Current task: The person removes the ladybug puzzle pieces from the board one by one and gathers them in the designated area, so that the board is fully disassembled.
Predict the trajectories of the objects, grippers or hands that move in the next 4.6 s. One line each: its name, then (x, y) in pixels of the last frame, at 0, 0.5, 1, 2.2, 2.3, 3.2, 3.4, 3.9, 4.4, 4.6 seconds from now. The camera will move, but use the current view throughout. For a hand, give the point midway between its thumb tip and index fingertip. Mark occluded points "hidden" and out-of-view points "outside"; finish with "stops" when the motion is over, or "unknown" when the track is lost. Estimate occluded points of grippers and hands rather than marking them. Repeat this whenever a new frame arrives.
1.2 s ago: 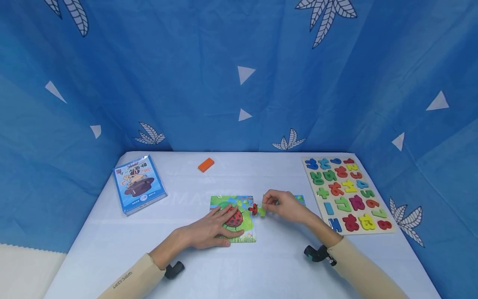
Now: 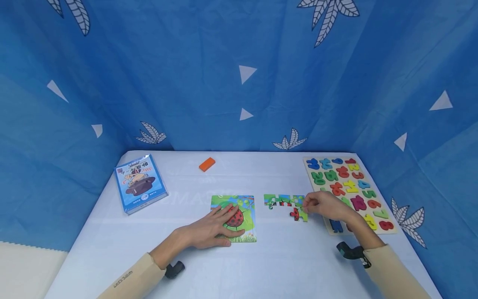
right hand: (305, 211) (307, 212) (307, 213) (306, 214) (306, 213) (280, 205) (264, 208) (237, 219) (232, 217) (232, 217)

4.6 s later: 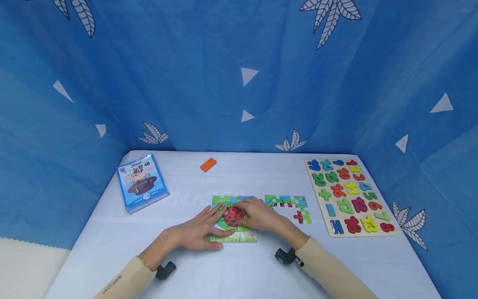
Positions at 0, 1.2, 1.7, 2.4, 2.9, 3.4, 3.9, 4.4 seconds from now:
red spotted puzzle piece: (234, 217) (234, 217) (233, 217) (233, 215) (232, 214) (232, 214) (238, 212) (264, 213)
right hand: (233, 217) (233, 217) (233, 218) (232, 213) (231, 212) (231, 212) (240, 207) (265, 207)

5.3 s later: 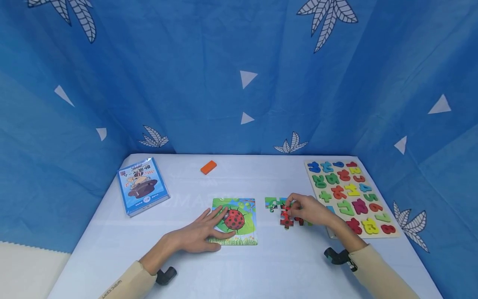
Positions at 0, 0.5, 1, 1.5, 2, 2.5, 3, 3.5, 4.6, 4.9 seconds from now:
right hand: (288, 212) (289, 212) (287, 213) (288, 213) (288, 213) (287, 213) (274, 212) (251, 218) (224, 223) (224, 223)

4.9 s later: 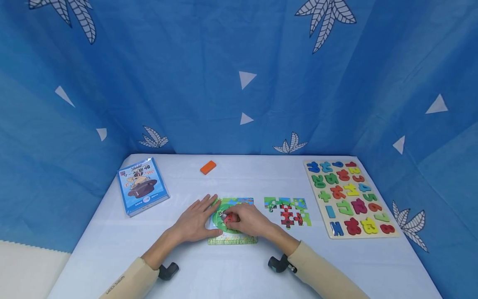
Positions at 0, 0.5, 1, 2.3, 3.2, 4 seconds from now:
green puzzle piece with ladybug face: (219, 218) (220, 217) (220, 217) (243, 213) (272, 214) (272, 215)
right hand: (223, 222) (224, 220) (224, 220) (249, 212) (276, 215) (276, 216)

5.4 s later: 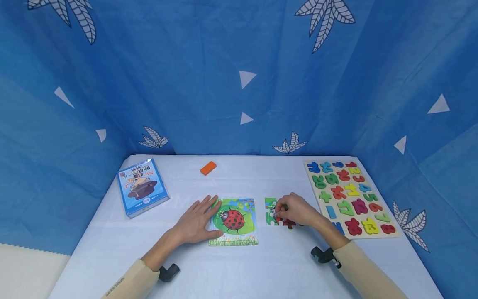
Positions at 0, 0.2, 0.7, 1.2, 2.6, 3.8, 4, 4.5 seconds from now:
grass-patterned corner puzzle piece: (250, 237) (250, 237) (250, 237) (250, 237) (250, 236) (250, 234) (251, 234) (255, 228)
right hand: (277, 217) (277, 217) (275, 216) (261, 226) (247, 231) (248, 229) (248, 229) (255, 224)

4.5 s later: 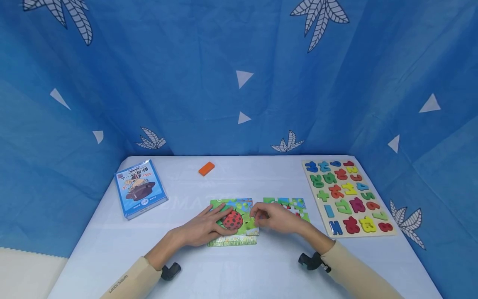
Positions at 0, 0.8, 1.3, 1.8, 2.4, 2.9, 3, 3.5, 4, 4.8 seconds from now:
grass-patterned corner puzzle piece: (252, 228) (292, 226) (304, 232) (307, 236) stops
right hand: (253, 224) (293, 221) (305, 226) stops

